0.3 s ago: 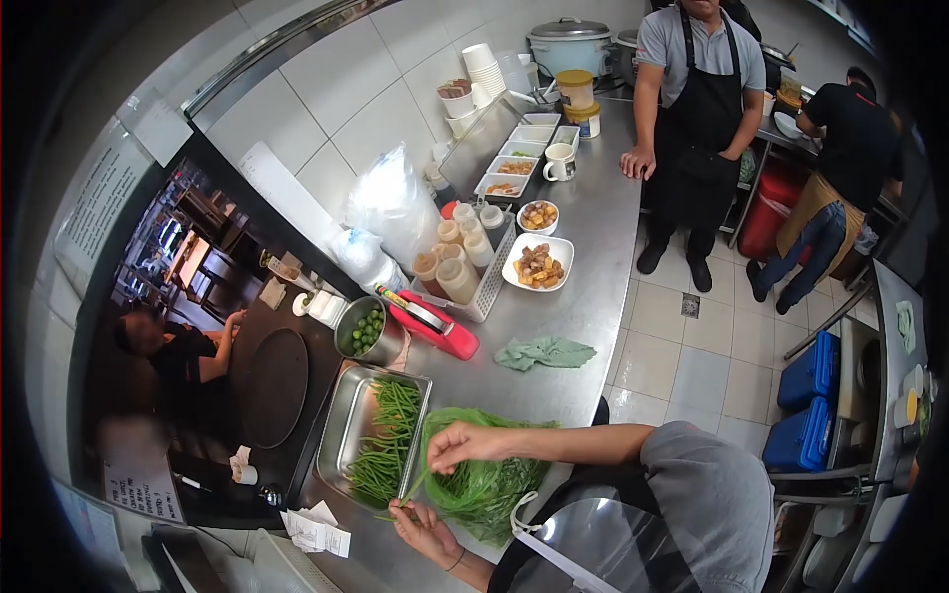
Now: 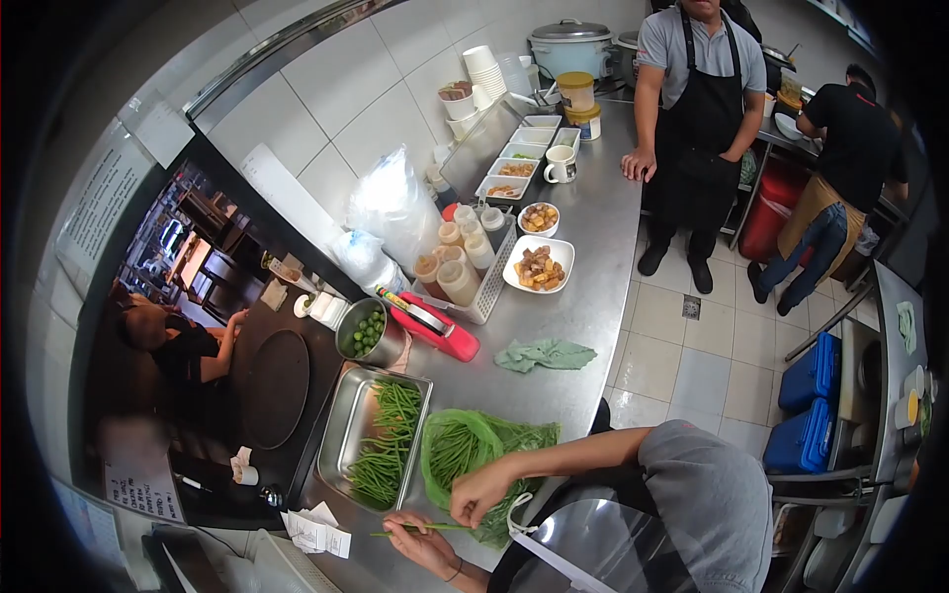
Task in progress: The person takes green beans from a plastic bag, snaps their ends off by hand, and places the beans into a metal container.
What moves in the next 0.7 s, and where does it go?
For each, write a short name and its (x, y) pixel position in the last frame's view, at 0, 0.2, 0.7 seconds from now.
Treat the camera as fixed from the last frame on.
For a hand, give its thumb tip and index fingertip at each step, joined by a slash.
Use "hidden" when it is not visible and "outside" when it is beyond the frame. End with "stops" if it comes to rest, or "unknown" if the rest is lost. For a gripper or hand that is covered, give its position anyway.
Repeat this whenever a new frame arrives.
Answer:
left hand: (382, 521)/(399, 513) (395, 515)/(413, 509) (451, 485)/(452, 480)
right hand: (476, 526)/(472, 521) (476, 515)/(473, 511) (467, 455)/(465, 452)

